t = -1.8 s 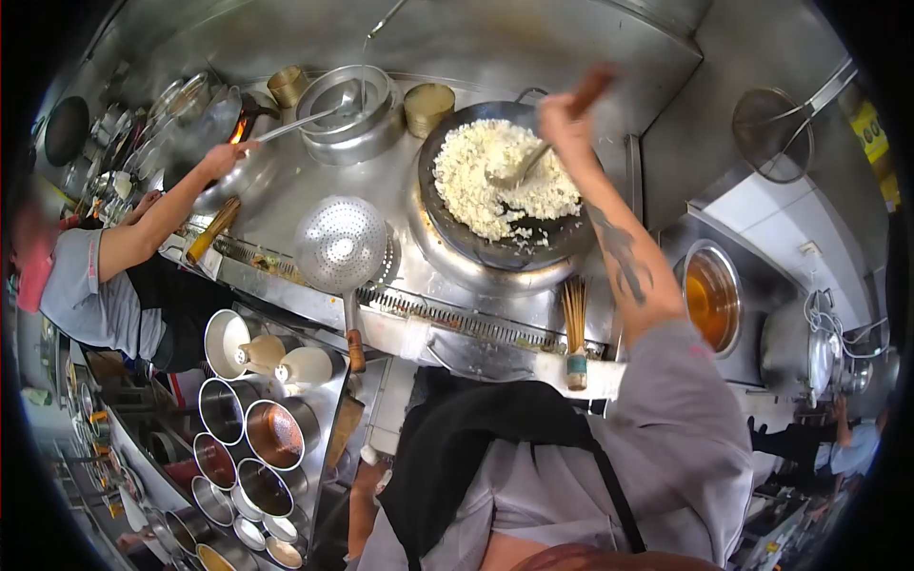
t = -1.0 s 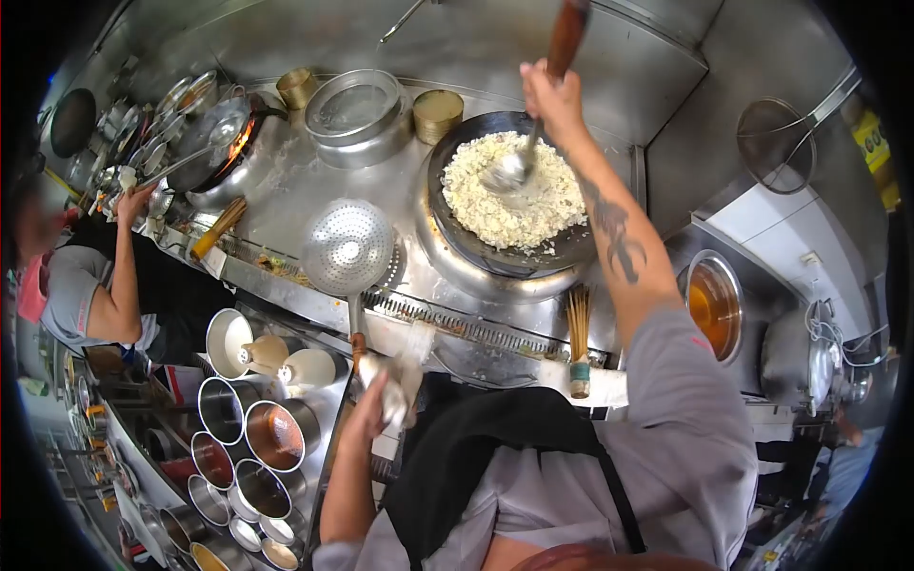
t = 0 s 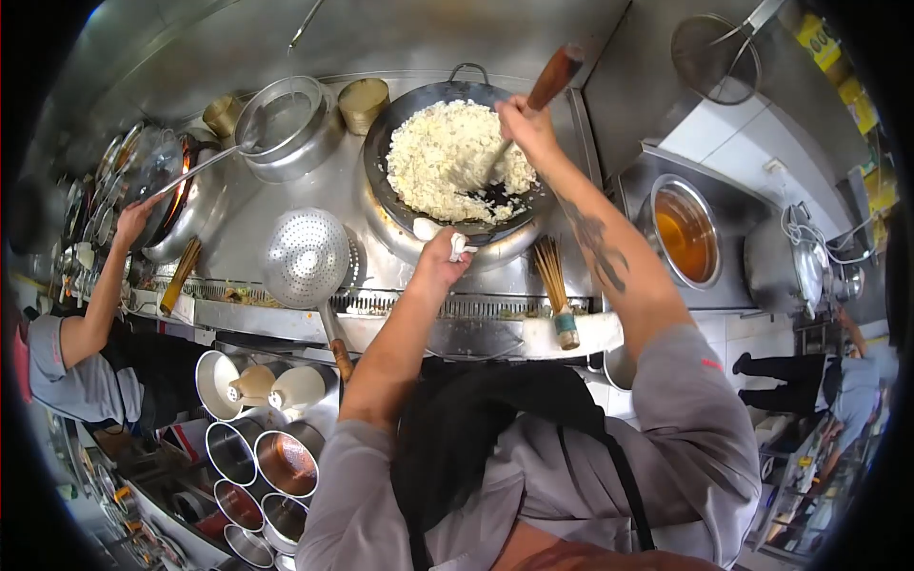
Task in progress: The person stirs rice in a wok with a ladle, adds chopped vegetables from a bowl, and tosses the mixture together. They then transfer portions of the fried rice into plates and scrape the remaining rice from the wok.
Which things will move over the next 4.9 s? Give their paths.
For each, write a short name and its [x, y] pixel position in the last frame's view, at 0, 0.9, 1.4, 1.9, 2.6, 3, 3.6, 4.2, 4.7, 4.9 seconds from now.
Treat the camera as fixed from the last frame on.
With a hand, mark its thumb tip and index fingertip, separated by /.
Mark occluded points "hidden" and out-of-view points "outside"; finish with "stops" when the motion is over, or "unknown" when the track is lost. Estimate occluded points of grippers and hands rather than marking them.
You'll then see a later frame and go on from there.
long steel ladle with wooden handle: [508, 141] [497, 129] [547, 75] [464, 102] [544, 106] [550, 137] [536, 147] [528, 119] [557, 87] [543, 87]
black wok with loop handles: [457, 161] [457, 192] [461, 157] stops
folded white cloth: [446, 238] [445, 260] [444, 237] [376, 414] [413, 425] [532, 381] [541, 375] [439, 408] [418, 487] [403, 467]
fried rice: [451, 160] [459, 194] [452, 157] [453, 158] [469, 166] [482, 170] [484, 177] [468, 165] [459, 161] [458, 162]
left hand: [458, 228]/[462, 233] [453, 254]/[464, 258] [450, 224]/[458, 230] [395, 417]/[381, 411] [425, 431]/[408, 420] [528, 380]/[521, 371] [538, 364]/[537, 352] [448, 413]/[430, 401] [428, 483]/[418, 476] [420, 474]/[410, 467]
right hand: [498, 89]/[507, 102] [508, 25]/[516, 41] outside/[599, 25] [434, 47]/[446, 56] [528, 43]/[540, 56] [560, 70]/[565, 80] [544, 77]/[550, 92] [528, 49]/[530, 60] [564, 31]/[567, 39] [548, 14]/[548, 23]

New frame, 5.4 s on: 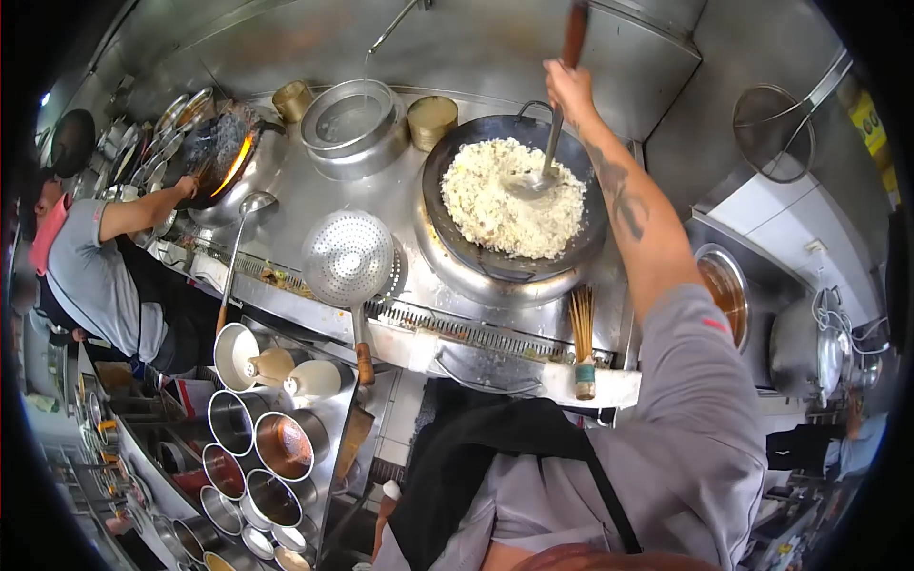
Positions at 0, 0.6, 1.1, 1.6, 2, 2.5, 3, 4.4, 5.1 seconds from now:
long steel ladle with wooden handle: [557, 123] [520, 138] [576, 187] [576, 183] [523, 165] [539, 169] [593, 220] [586, 280] [590, 278]
black wok with loop handles: [514, 196] [514, 196] [514, 196] [514, 196] [514, 196] [514, 196] [514, 196] [520, 202] [522, 243]
folded white cloth: [391, 490] [387, 474] [386, 464] [384, 471] [390, 473] [391, 479] [393, 447] [487, 272] [491, 354]
fried rice: [511, 197] [510, 200] [517, 205] [515, 211] [506, 211] [503, 206] [531, 211] [529, 203] [544, 191]
left hand: [407, 490]/[401, 482] [400, 479]/[396, 472] [402, 472]/[399, 466] [402, 476]/[395, 473] [406, 477]/[402, 473] [406, 482]/[401, 475] [414, 461]/[411, 458] [498, 266]/[504, 269] [500, 323]/[508, 327]
right hand: [551, 62]/[557, 70] [498, 90]/[508, 104] [571, 134]/[575, 145] [573, 133]/[579, 150] [501, 117]/[509, 133] [507, 118]/[515, 132] [602, 205]/[603, 212] [615, 332]/[618, 313] [628, 326]/[631, 307]

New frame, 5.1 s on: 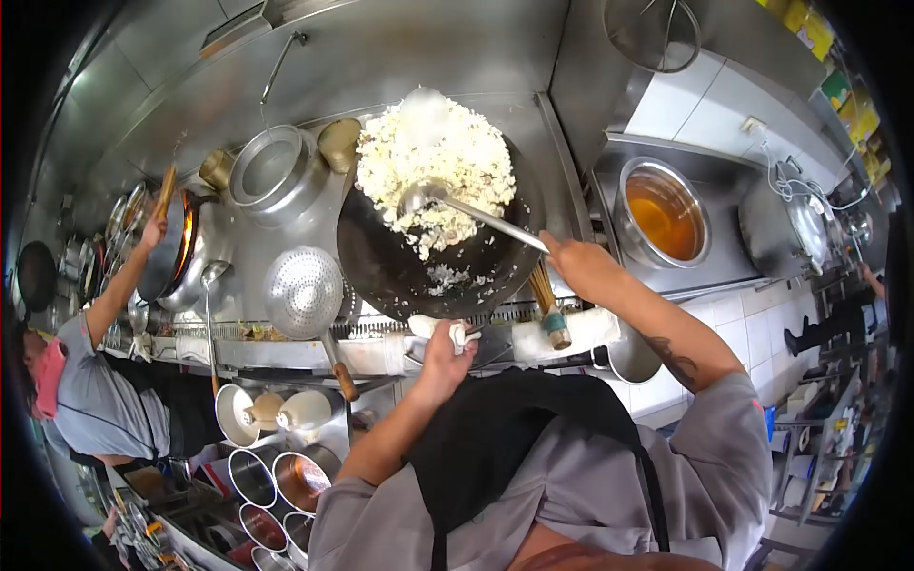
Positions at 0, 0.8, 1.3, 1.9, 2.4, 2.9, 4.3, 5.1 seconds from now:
long steel ladle with wooden handle: [503, 227] [505, 219] [516, 240] [524, 240] [546, 197] [482, 211] [508, 203] [503, 250]
black wok with loop handles: [441, 221] [429, 184] [430, 218] [431, 208] [427, 181] stops
folded white cloth: [444, 331] [424, 259] [430, 277] [430, 277] [422, 256] [380, 338] [387, 351] [387, 351]
fried rice: [434, 166] [431, 190] [434, 214] [435, 211] [425, 194] [416, 195] [424, 189] [424, 189]
left hand: [442, 300]/[451, 301] [433, 248]/[436, 250] [434, 264]/[441, 265] [435, 267]/[445, 270] [426, 245]/[431, 248] [388, 331]/[388, 327] [416, 406]/[376, 397] outside
right hand: [558, 258]/[555, 240] [545, 249]/[545, 236] [569, 269]/[562, 251] [571, 268]/[563, 250] [585, 234]/[587, 219] [512, 257]/[511, 245] [554, 235]/[547, 218] [527, 277]/[526, 270]

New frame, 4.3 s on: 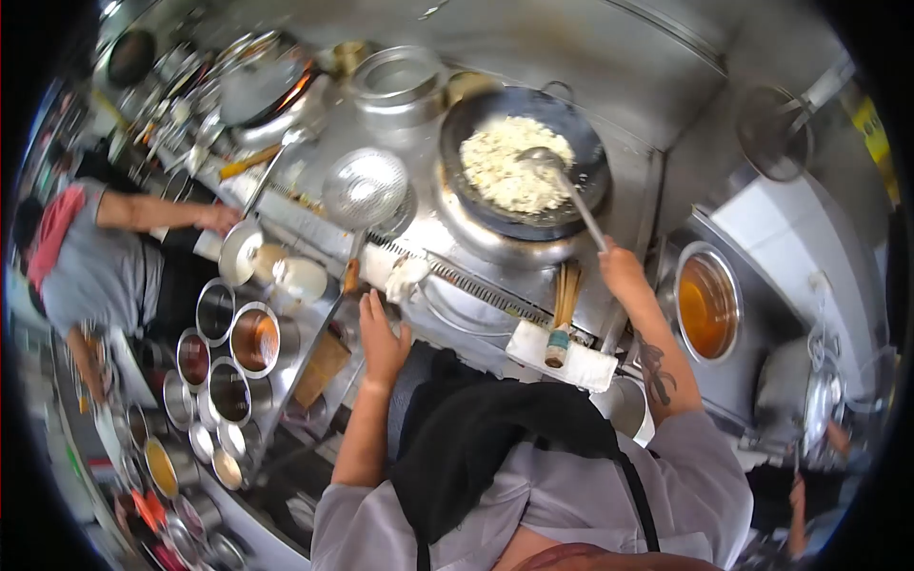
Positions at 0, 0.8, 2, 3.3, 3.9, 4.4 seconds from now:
long steel ladle with wooden handle: [581, 207] [555, 242] [619, 223] [593, 213] [580, 232] [440, 259]
small steel bowl: hidden outside [208, 427] [425, 141] [250, 547] outside
chopped green vegetables: hidden outside [212, 421] [516, 162] stops
left hand: [400, 326]/[372, 294] outside [223, 465]/[218, 456] [412, 181]/[408, 191] [272, 546]/[269, 544] outside
right hand: [604, 256]/[606, 239] [561, 280]/[564, 274] [637, 270]/[641, 256] [604, 266]/[610, 247] [570, 241]/[577, 211] [448, 286]/[446, 254]

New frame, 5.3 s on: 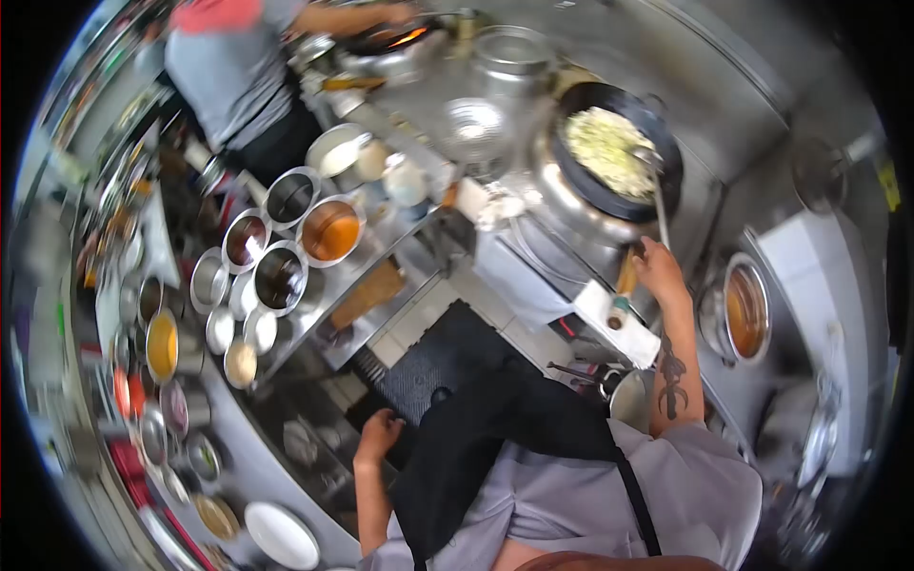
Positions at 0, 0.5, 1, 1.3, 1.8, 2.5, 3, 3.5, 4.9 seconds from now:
long steel ladle with wooden handle: [660, 207] [676, 204] [672, 160] [648, 139] [640, 144] [641, 170] [637, 168] [655, 188] [662, 190]
folded white cloth: [498, 210] [498, 210] [504, 208] [500, 196] [546, 188] [579, 180] stops
chopped green vegetables: [608, 147] [608, 147] [608, 147] [608, 147] [608, 147] [603, 147] [598, 152] [594, 162] [609, 177]
left hand: [396, 418]/[387, 409] [516, 244]/[509, 215] [506, 215]/[505, 183] [508, 200]/[509, 187] [553, 151]/[566, 168] [597, 163]/[596, 167] [595, 169]/[596, 170] stops
right hand: [637, 260]/[643, 241] [678, 250]/[682, 247] [668, 198]/[670, 199] [647, 175]/[648, 178] [644, 181]/[648, 182] [654, 220]/[658, 214] [649, 219]/[654, 209] [681, 233]/[682, 224] [676, 230]/[682, 223]

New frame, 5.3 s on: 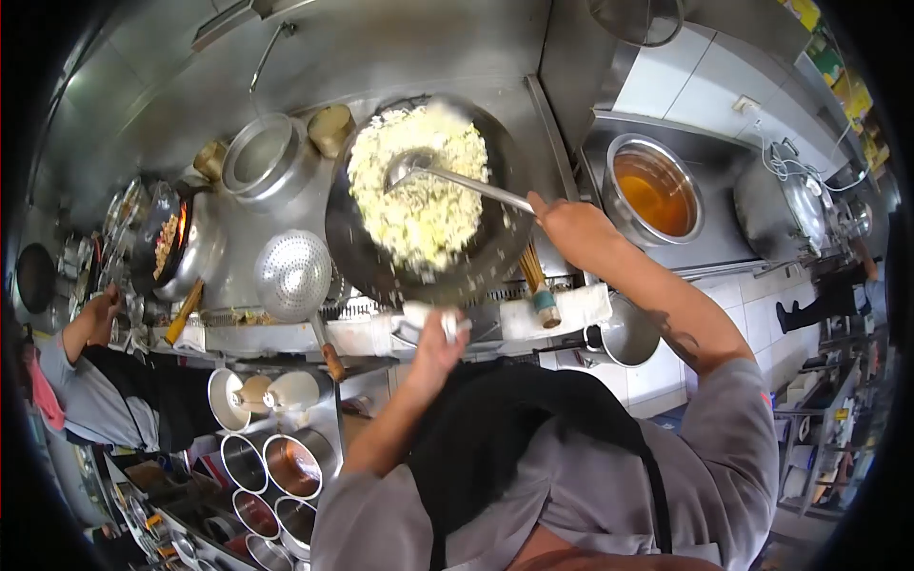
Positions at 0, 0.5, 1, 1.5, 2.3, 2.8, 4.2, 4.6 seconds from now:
long steel ladle with wooden handle: [488, 190] [490, 213] [514, 144] [461, 203] [493, 190] [478, 205] [488, 211] [507, 160]
black wok with loop handles: [428, 203] [418, 184] [408, 161] [407, 164] [424, 196] [408, 165] [416, 181] [410, 165]
folded white cloth: [437, 320] [422, 284] [408, 232] [409, 234] [429, 309] [413, 234] [408, 262] [402, 234]
fried rice: [418, 183] [415, 172] [409, 168] [414, 172] [417, 163] [409, 169] [409, 186] [414, 165]
left hand: [441, 287]/[447, 288] [428, 271]/[436, 273] [415, 222]/[418, 224] [417, 220]/[420, 223] [431, 274]/[437, 279] [420, 220]/[422, 223] [417, 258]/[424, 260] [409, 225]/[413, 230]
right hand: [553, 224]/[546, 200] [546, 249]/[542, 226] [539, 173]/[544, 158] [513, 231]/[508, 219] [550, 233]/[547, 208] [506, 222]/[498, 228] [548, 254]/[535, 229] [546, 209]/[542, 181]

